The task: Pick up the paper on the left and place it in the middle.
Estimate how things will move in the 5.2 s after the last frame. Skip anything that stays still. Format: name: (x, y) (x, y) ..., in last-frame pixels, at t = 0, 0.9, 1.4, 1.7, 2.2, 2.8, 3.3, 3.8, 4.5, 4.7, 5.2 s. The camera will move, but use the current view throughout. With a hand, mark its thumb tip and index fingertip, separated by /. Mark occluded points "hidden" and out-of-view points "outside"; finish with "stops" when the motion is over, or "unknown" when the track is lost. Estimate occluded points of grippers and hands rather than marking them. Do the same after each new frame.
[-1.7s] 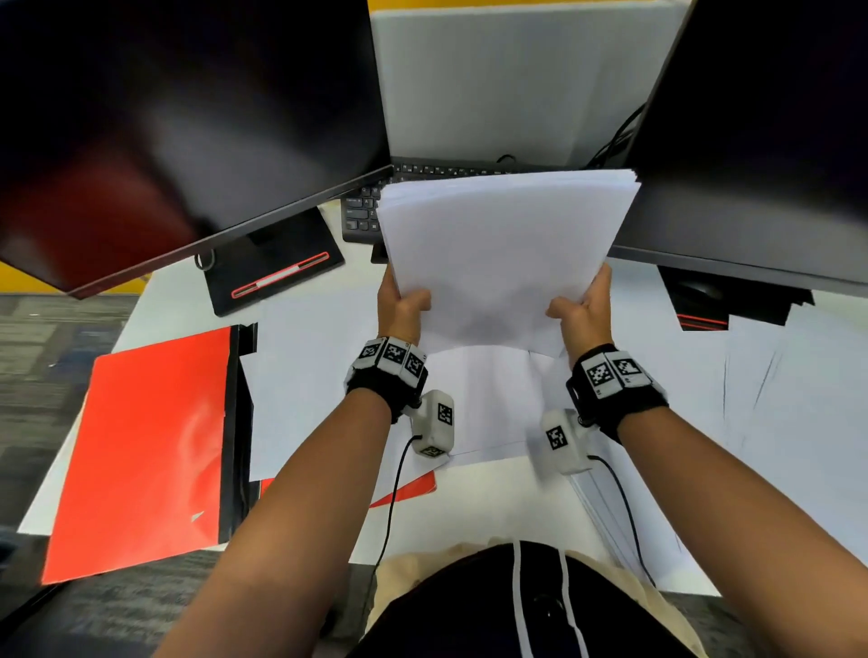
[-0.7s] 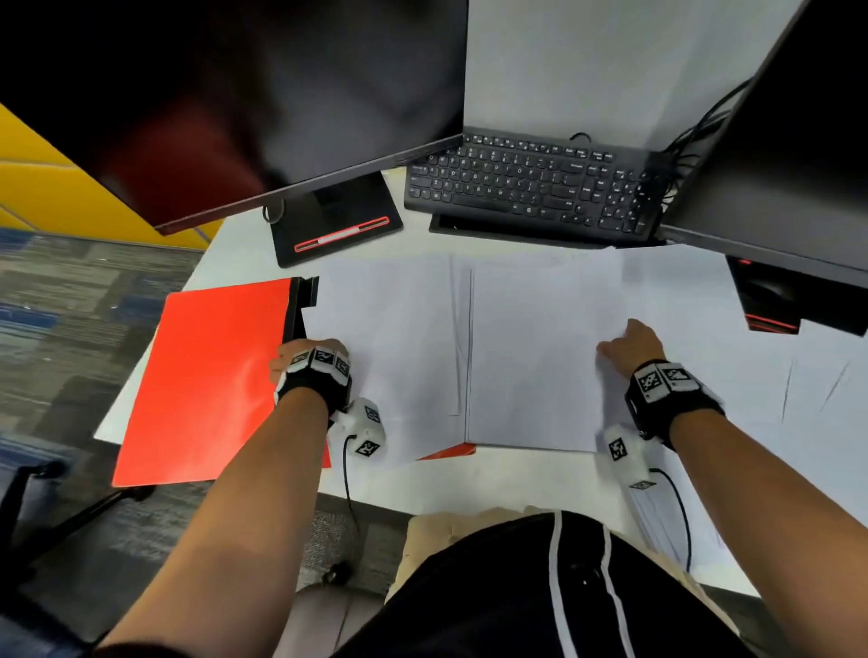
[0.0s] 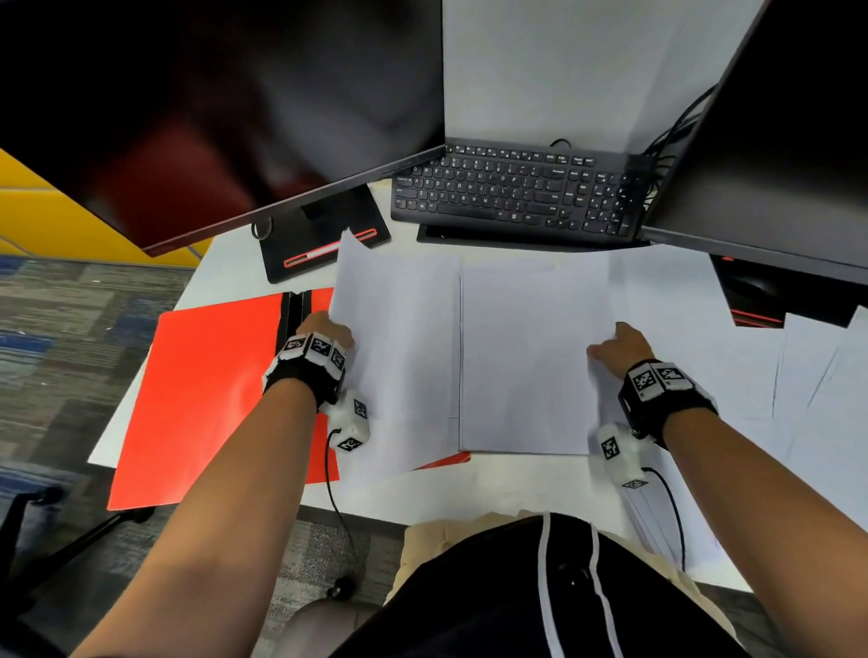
thick stack of white paper: (534, 355) (526, 357) (528, 357) (532, 357) (561, 336) (574, 364) (567, 367) (533, 360) (515, 356) (514, 361) (530, 345)
few white paper sheets: (399, 355) (520, 337) hidden hidden hidden hidden hidden hidden hidden hidden hidden
thin bunch of white sheets: hidden (369, 357) (369, 357) (386, 361) (418, 350) (461, 342) (466, 320) (456, 187) hidden hidden hidden
left hand: (345, 338)/(339, 329) (483, 351)/(447, 337) (490, 336)/(435, 336) (356, 379)/(312, 364) (376, 341)/(379, 342) (435, 336)/(432, 317) (450, 329)/(415, 312) (410, 190)/(391, 168) (469, 341)/(432, 326) (482, 332)/(438, 313) (487, 330)/(449, 317)
right hand: (596, 348)/(618, 337) (610, 315)/(611, 334) (588, 354)/(617, 342) (593, 355)/(620, 339) (623, 344)/(629, 309) (637, 370)/(646, 346) (632, 376)/(644, 356) (593, 351)/(628, 342) (609, 315)/(608, 335) (593, 337)/(628, 345) (594, 350)/(595, 321)

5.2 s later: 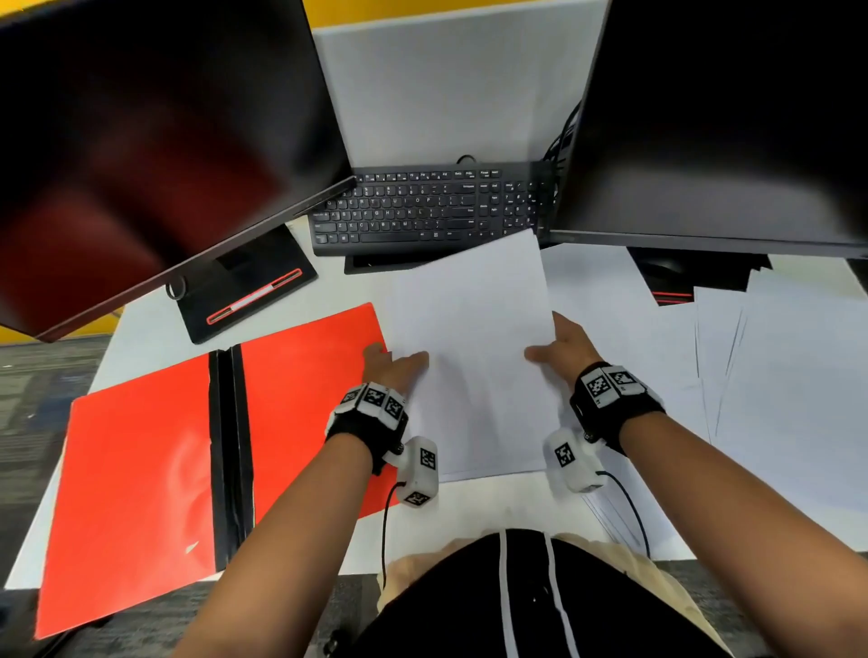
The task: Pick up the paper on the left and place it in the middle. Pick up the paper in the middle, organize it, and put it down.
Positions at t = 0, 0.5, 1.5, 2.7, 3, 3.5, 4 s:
thick stack of white paper: (472, 360) (476, 256) (465, 278) (462, 281) (463, 282) (463, 262) (503, 353)
left hand: (425, 354)/(387, 346) (394, 288)/(382, 259) (368, 189)/(371, 220) (357, 236)/(368, 242) (400, 337)/(387, 300) (400, 317)/(387, 277) (449, 372)/(436, 333)
right hand: (530, 356)/(527, 326) (531, 290)/(544, 249) (553, 162)/(553, 197) (546, 240)/(570, 206) (522, 323)/(544, 272) (539, 301)/(542, 266) (580, 348)/(572, 341)

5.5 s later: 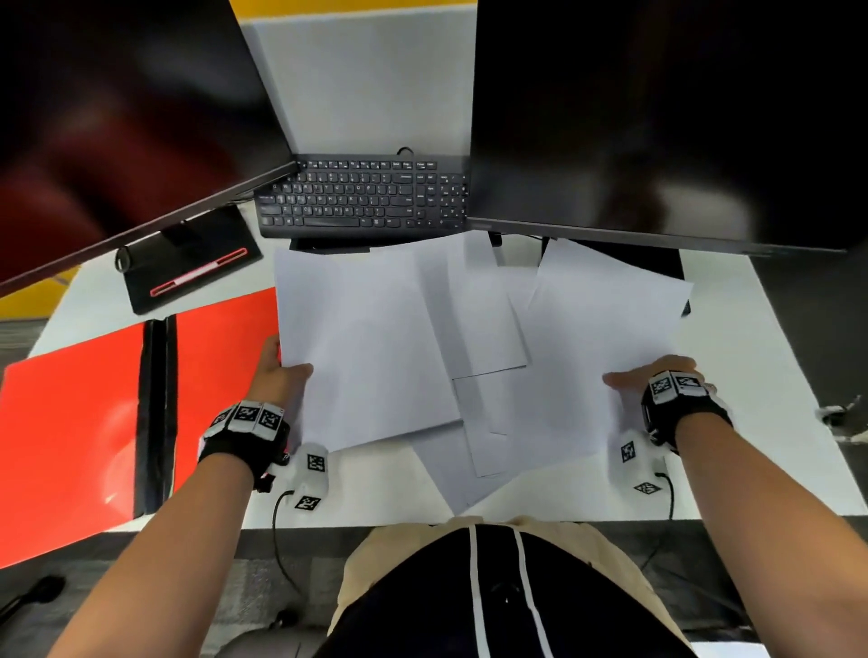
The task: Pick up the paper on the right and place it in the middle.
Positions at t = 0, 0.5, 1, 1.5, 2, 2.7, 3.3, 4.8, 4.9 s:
thick stack of white paper: (364, 346) (354, 369) (351, 371) (344, 371) (332, 385) (352, 374) (343, 363) (345, 358) (341, 351)
fanned bunch of white sheets: (597, 353) (546, 352) (476, 332) (355, 188) (343, 228) (370, 337) hidden hidden hidden
few white paper sheets: (475, 305) (475, 305) (475, 305) (475, 305) (475, 305) (475, 305) (475, 305) (457, 309) (456, 297)
left hand: (307, 370)/(301, 337) (291, 386)/(284, 353) (290, 388)/(278, 360) (282, 385)/(272, 360) (258, 334)/(293, 350) (280, 355)/(280, 365) (298, 367)/(286, 368) (290, 379)/(274, 355) (283, 377)/(269, 350)
right hand: (603, 380)/(686, 370) (577, 386)/(601, 376) (549, 321)/(536, 288) (485, 173)/(465, 140) (459, 244)/(451, 222) (476, 315)/(480, 321) (377, 361)/(418, 328) (456, 335)/(470, 322) (467, 330)/(476, 320)

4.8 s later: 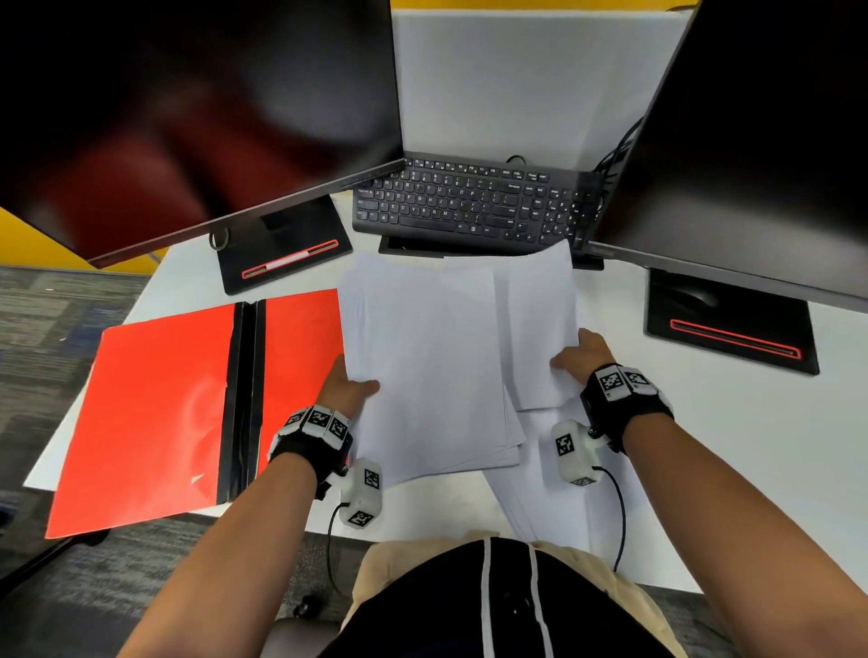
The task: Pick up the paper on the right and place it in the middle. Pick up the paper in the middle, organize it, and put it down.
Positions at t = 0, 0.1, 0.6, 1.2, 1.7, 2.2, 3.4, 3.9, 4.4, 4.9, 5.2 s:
thick stack of white paper: (431, 369) (429, 361) (402, 362) (404, 369) (417, 370) (449, 402) (466, 351) (506, 215) (499, 227) (491, 256) (493, 263)
loose bunch of white sheets: (563, 454) (563, 454) (571, 445) (555, 468) (590, 444) (489, 333) hidden hidden hidden hidden hidden
left hand: (376, 384)/(360, 355) (371, 381)/(357, 350) (349, 386)/(337, 358) (351, 386)/(332, 361) (363, 388)/(343, 364) (383, 330)/(394, 352) (418, 347)/(413, 331) (416, 279)/(407, 250) (430, 273)/(407, 242) (452, 260)/(410, 223) (429, 222)/(387, 202)
right hand: (555, 363)/(568, 350) (568, 360)/(575, 348) (605, 410)/(660, 373) (585, 404)/(608, 399) (642, 307)/(636, 290) (555, 322)/(561, 305) (520, 339)/(554, 316) (563, 273)/(583, 235) (550, 251)/(589, 216) (560, 233)/(596, 199) (604, 152)/(590, 193)

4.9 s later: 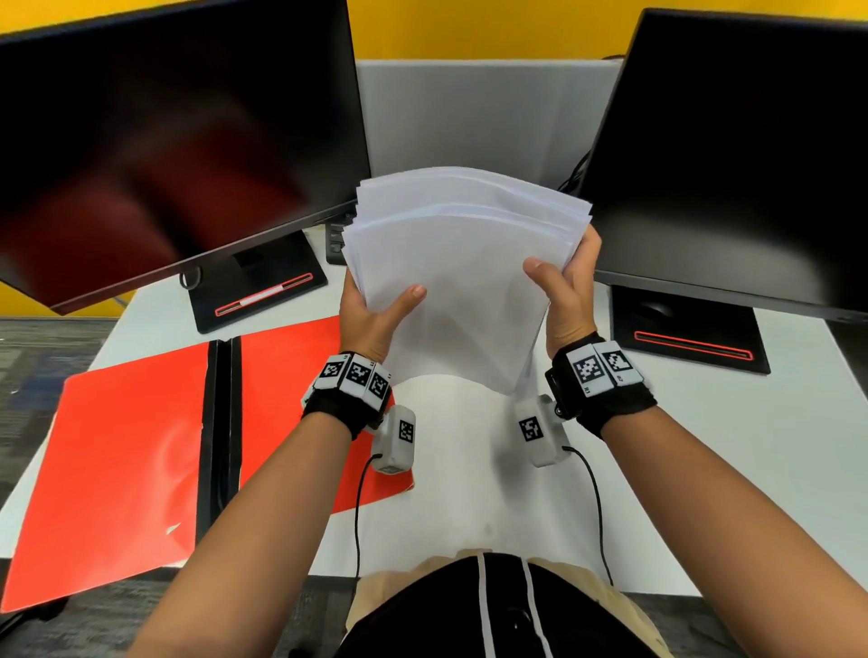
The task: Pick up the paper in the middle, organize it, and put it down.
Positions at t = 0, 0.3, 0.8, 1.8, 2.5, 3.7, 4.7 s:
thick stack of white paper: (464, 282) (466, 289) (461, 292) (466, 297) (463, 295) (473, 304) (473, 304)
left hand: (426, 288)/(384, 254) (403, 254)/(361, 236) (377, 202)/(368, 233) (373, 214)/(378, 233) (397, 331)/(391, 288) (409, 340)/(407, 309) (470, 235)/(434, 181)
right hand: (525, 258)/(555, 225) (558, 184)/(549, 220) (543, 205)/(562, 203) (565, 212)/(559, 220) (529, 310)/(542, 266) (534, 314)/(547, 270) (533, 324)/(532, 278)

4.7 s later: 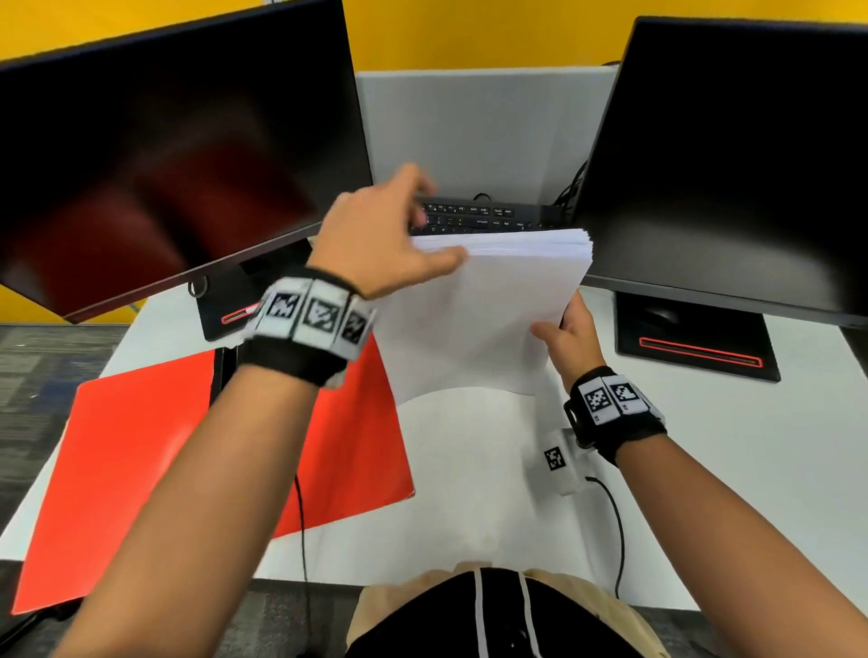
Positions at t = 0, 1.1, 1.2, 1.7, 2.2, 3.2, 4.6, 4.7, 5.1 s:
thick stack of white paper: (475, 312) (504, 302) (501, 310) (500, 335) (499, 338) (497, 331) (495, 333) (496, 332) (470, 290)
left hand: (466, 245)/(432, 192) (430, 294)/(422, 272) (425, 317)/(416, 297) (417, 292)/(406, 284) (402, 277)/(370, 281) (418, 318)/(401, 286) (417, 325)/(402, 286) (417, 323)/(402, 285) (391, 326)/(390, 319)
right hand: (534, 333)/(534, 286) (577, 336)/(587, 309) (576, 335)/(588, 311) (591, 298)/(606, 289) (601, 276)/(605, 300) (597, 301)/(605, 294) (499, 300)/(499, 280) (501, 298)/(496, 283) (527, 275)/(542, 263)

